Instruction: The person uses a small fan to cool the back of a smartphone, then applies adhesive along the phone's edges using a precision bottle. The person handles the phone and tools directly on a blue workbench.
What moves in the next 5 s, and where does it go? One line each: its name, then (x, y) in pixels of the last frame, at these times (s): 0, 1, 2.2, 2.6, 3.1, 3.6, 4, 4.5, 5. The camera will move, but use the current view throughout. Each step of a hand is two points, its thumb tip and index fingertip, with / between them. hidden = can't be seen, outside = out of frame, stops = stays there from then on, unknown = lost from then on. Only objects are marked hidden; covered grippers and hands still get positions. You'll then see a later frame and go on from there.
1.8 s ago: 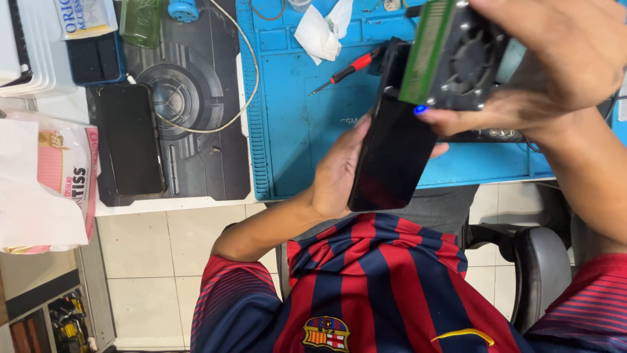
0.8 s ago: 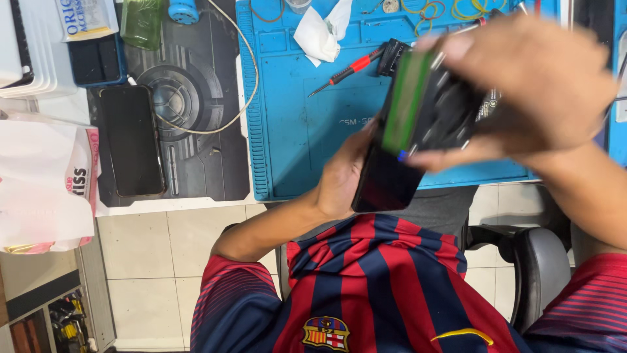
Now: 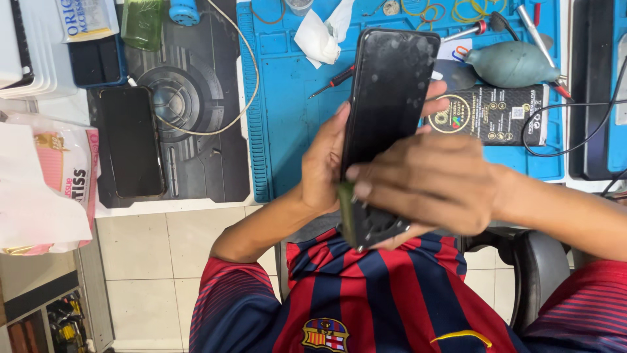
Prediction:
black smartphone with smudged screen: (386, 118) (389, 114) (355, 87) (352, 96) (331, 106) (344, 80) (327, 93) (316, 125) (307, 123)
small green and black fan: (372, 214) (385, 222) (407, 135) (408, 133) (407, 132) (407, 129) (406, 117) (398, 104) (398, 104)
left hand: (343, 106)/(411, 93) (342, 100)/(416, 93) (347, 78)/(356, 44) (333, 82)/(356, 53) (304, 91)/(338, 65) (311, 69)/(357, 48) (303, 77)/(329, 50) (285, 110)/(324, 91) (278, 112)/(304, 106)
right hand: (369, 222)/(359, 174) (388, 220)/(380, 177) (406, 161)/(413, 106) (394, 163)/(399, 88) (394, 113)/(400, 59) (411, 161)/(405, 94) (406, 148)/(399, 81) (329, 155)/(345, 127) (300, 137)/(330, 124)

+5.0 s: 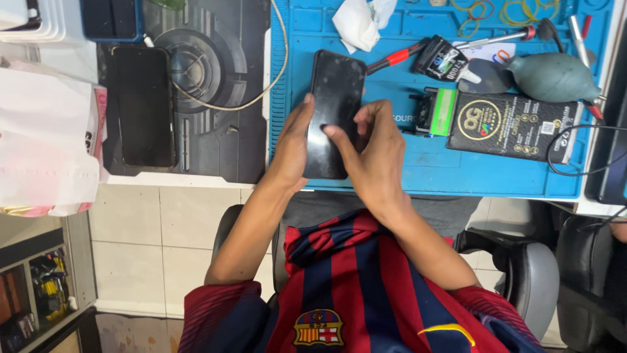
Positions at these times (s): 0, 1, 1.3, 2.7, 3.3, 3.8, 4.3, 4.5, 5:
black smartphone with smudged screen: (333, 114) (341, 116) (343, 116) (344, 109) (348, 123) (359, 99) (361, 98) (355, 93) (361, 91)
left hand: (307, 98)/(331, 95) (310, 100)/(337, 101) (314, 99)/(342, 99) (338, 118)/(313, 75) (331, 102)/(326, 87) (338, 77)/(341, 43) (338, 138)/(333, 49) (335, 139)/(328, 40) (352, 142)/(329, 46)
right hand: (327, 129)/(362, 120) (324, 143)/(366, 143) (332, 125)/(373, 138) (354, 111)/(375, 95) (353, 103)/(372, 100) (400, 79)/(389, 67) (380, 112)/(421, 50) (384, 126)/(407, 45) (362, 139)/(406, 47)

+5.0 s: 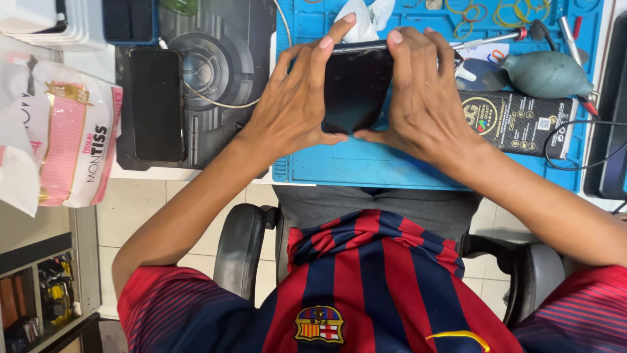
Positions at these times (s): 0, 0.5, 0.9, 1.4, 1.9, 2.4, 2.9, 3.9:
black smartphone with smudged screen: (355, 86) (357, 91) (356, 101) (358, 89) (356, 73) (352, 55) (396, 89) (411, 109)
small green and black fan: (436, 100) (436, 100) (436, 100) (445, 104) (455, 108) (464, 112) (458, 158) (427, 186)
left hand: (348, 138)/(322, 41) (335, 124)/(334, 54) (342, 81)/(322, 83) (339, 126)/(333, 50) (344, 136)/(313, 32) (336, 93)/(344, 29) (368, 106)/(387, 57) (375, 136)/(400, 73)
right hand: (358, 134)/(394, 41) (379, 122)/(395, 48) (399, 74)/(405, 74) (376, 117)/(399, 49) (367, 156)/(409, 18) (436, 137)/(496, 64) (438, 166)/(450, 97) (431, 213)/(457, 142)

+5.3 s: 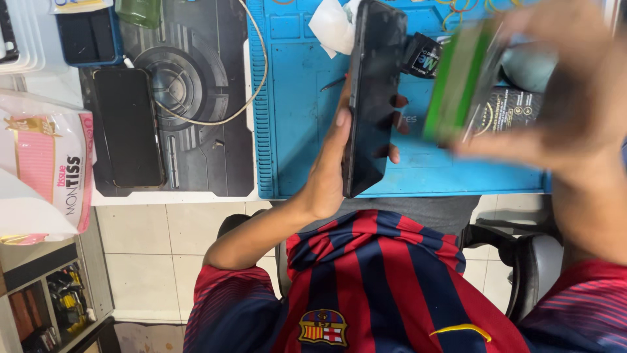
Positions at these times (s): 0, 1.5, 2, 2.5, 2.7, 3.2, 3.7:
black smartphone with smudged screen: (373, 98) (348, 100) (385, 160) (402, 139) (422, 90) (395, 111) (378, 104)
small green and black fan: (465, 83) (375, 98) (407, 118) (432, 133) (465, 93) (433, 109) (422, 101)
white rectangular plastic tray: (3, 31) (3, 31) (32, 62) (56, 88) (203, 67) (215, 78) (215, 78)
small black SIM card tray: hidden hidden hidden hidden (207, 20) (221, 63) (221, 63)
left hand: (338, 111)/(379, 77) (348, 101)/(375, 87) (393, 121)/(401, 101) (419, 128)/(423, 107) (437, 137)/(447, 127) (412, 126)/(421, 96) (369, 108)/(412, 96)
right hand: (454, 138)/(506, 55) (354, 128)/(350, 28) unknown

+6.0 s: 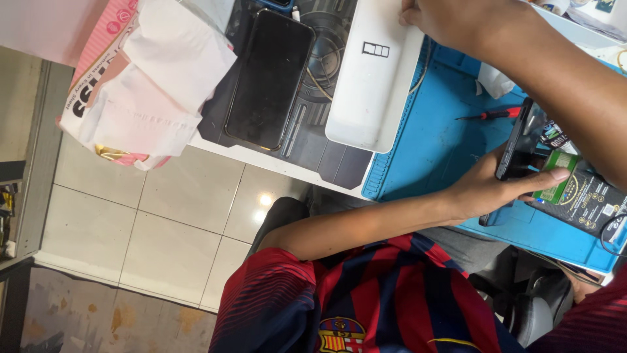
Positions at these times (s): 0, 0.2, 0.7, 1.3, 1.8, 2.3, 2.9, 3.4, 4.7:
black smartphone with smudged screen: (514, 157) (512, 159) (510, 158) (513, 166) (510, 163) (497, 142) (494, 131) (494, 136) (492, 136)
small green and black fan: (555, 176) (555, 177) (547, 174) (550, 174) (545, 173) (527, 147) (522, 135) (518, 154) (518, 152)
small black SIM card tray: (375, 49) (375, 49) (375, 49) (375, 49) (376, 70) (448, 119) (537, 180) (537, 180) (533, 188)
left hand: (566, 179)/(554, 156) (562, 180)/(552, 162) (552, 176)/(545, 171) (556, 176)/(532, 183) (550, 174)/(534, 175) (522, 150)/(520, 134) (519, 134)/(514, 119) (515, 154)/(512, 137) (516, 153)/(514, 139)

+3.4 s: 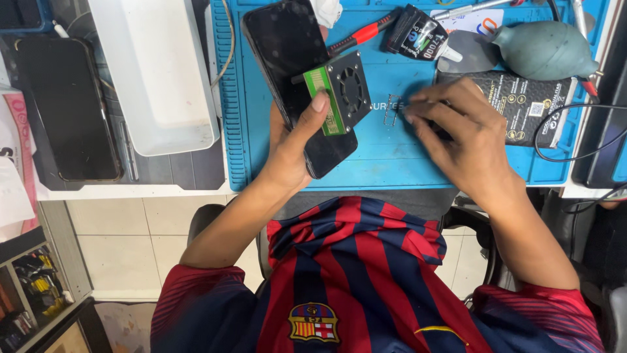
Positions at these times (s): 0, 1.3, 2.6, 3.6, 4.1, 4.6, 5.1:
black smartphone with smudged screen: (299, 86) (301, 86) (304, 84) (307, 86) (308, 88) (321, 89) (384, 144)
small green and black fan: (338, 94) (340, 92) (342, 90) (345, 93) (348, 94) (360, 105) (394, 185)
small black SIM card tray: (392, 110) (393, 122) (389, 123) (388, 126) (386, 123) (404, 122) hidden
left hand: (322, 100)/(333, 75) (329, 96)/(338, 77) (329, 95)/(336, 59) (333, 96)/(343, 79) (337, 97)/(346, 83) (362, 114)/(359, 80) (402, 201)/(386, 108)
right hand: (412, 115)/(411, 106) (408, 134)/(402, 124) (396, 142)/(392, 126) (417, 144)/(393, 127) (410, 132)/(391, 121) (425, 129)/(409, 121) (450, 137)/(394, 127)

